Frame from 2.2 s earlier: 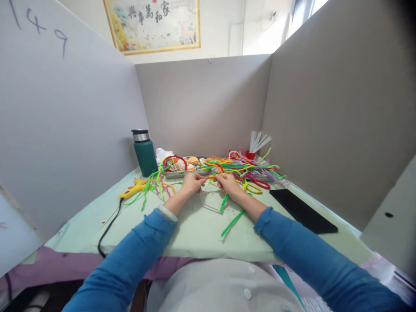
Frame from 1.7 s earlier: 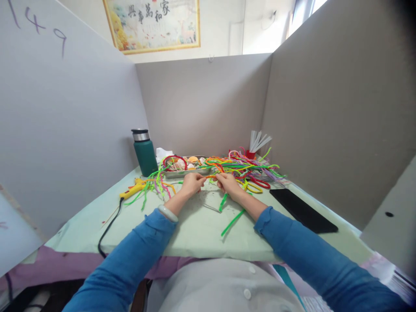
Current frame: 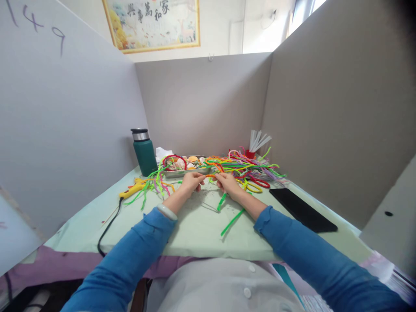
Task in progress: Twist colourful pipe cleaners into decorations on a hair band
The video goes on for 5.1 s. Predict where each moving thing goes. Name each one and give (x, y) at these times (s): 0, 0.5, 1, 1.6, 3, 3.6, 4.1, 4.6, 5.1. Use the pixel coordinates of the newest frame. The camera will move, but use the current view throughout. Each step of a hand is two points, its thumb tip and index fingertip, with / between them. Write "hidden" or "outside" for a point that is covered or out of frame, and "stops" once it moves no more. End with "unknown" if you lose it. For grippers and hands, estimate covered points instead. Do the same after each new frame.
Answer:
orange pipe cleaner: (220, 166) (220, 166) (220, 166) (220, 166) (220, 166) (219, 171) (220, 169) (213, 171) (207, 174)
right hand: (215, 174)/(214, 181) (213, 177)/(213, 184) (214, 177)/(213, 184) (215, 174)/(213, 183) (222, 173)/(219, 174) (218, 179)/(217, 179) (225, 165)/(219, 168) (222, 165)/(213, 173) (213, 176)/(206, 178)

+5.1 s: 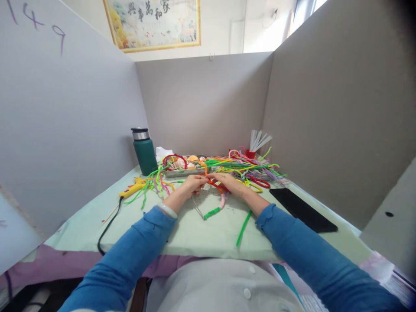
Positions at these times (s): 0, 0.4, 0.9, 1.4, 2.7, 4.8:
orange pipe cleaner: (207, 173) (206, 172) (206, 172) (207, 172) (215, 167) (228, 161)
left hand: (211, 180)/(207, 183) (208, 179)/(205, 181) (208, 181)/(205, 182) (206, 179)/(204, 181) (212, 177)/(208, 181) (218, 184)/(218, 185)
right hand: (213, 175)/(206, 177) (212, 183)/(207, 175) (214, 176)/(212, 176) (211, 183)/(214, 184) (212, 180)/(210, 181) unknown

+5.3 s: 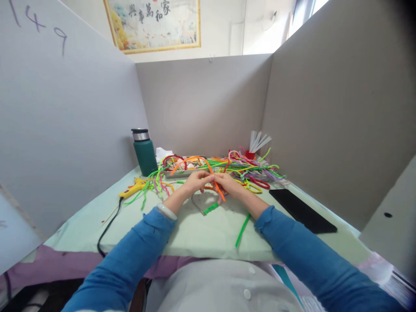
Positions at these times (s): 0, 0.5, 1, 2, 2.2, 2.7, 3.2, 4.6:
orange pipe cleaner: (206, 162) (197, 168) (201, 170) (202, 171) (203, 171) (202, 171) (207, 178) (210, 176)

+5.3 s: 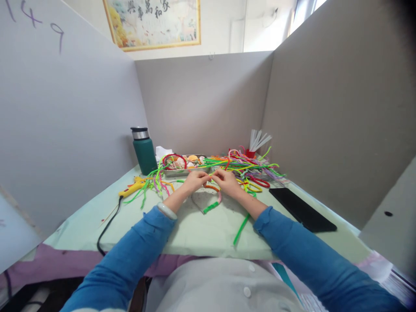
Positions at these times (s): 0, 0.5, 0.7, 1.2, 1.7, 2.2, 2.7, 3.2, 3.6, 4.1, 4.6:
orange pipe cleaner: (211, 175) (210, 176) (211, 176) (209, 177) (210, 177) (210, 175) (210, 172) (211, 172) (210, 173) (206, 171) (211, 163)
left hand: (210, 178)/(209, 184) (210, 179)/(210, 181) (211, 178)/(208, 182) (209, 178)/(207, 181) (210, 178)/(209, 180) (209, 175)/(209, 176) (209, 173)/(209, 173) (211, 174)/(212, 172) (210, 176)/(211, 174) (205, 172)/(205, 171) (204, 171)/(203, 167)
right hand: (213, 176)/(213, 180) (214, 176)/(214, 179) (214, 176)/(213, 178) (212, 178)/(210, 180) (212, 180)/(212, 185) (212, 177)/(212, 180) (214, 174)/(212, 176) (214, 174)/(210, 174) (213, 176)/(209, 176) (211, 178)/(204, 176) (216, 173)/(210, 170)

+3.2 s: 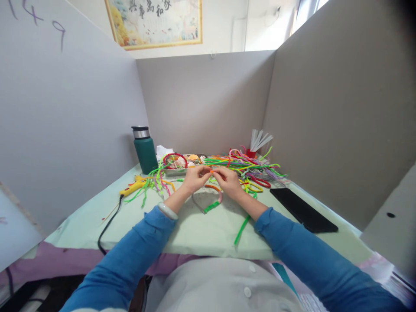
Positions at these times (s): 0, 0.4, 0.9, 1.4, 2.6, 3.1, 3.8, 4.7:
orange pipe cleaner: (211, 172) (210, 173) (206, 171) (212, 162) (211, 177) stops
left hand: (211, 174)/(212, 172) (210, 175)/(211, 174) (205, 172)/(206, 171) (205, 170)/(203, 167) (211, 176)/(210, 178) stops

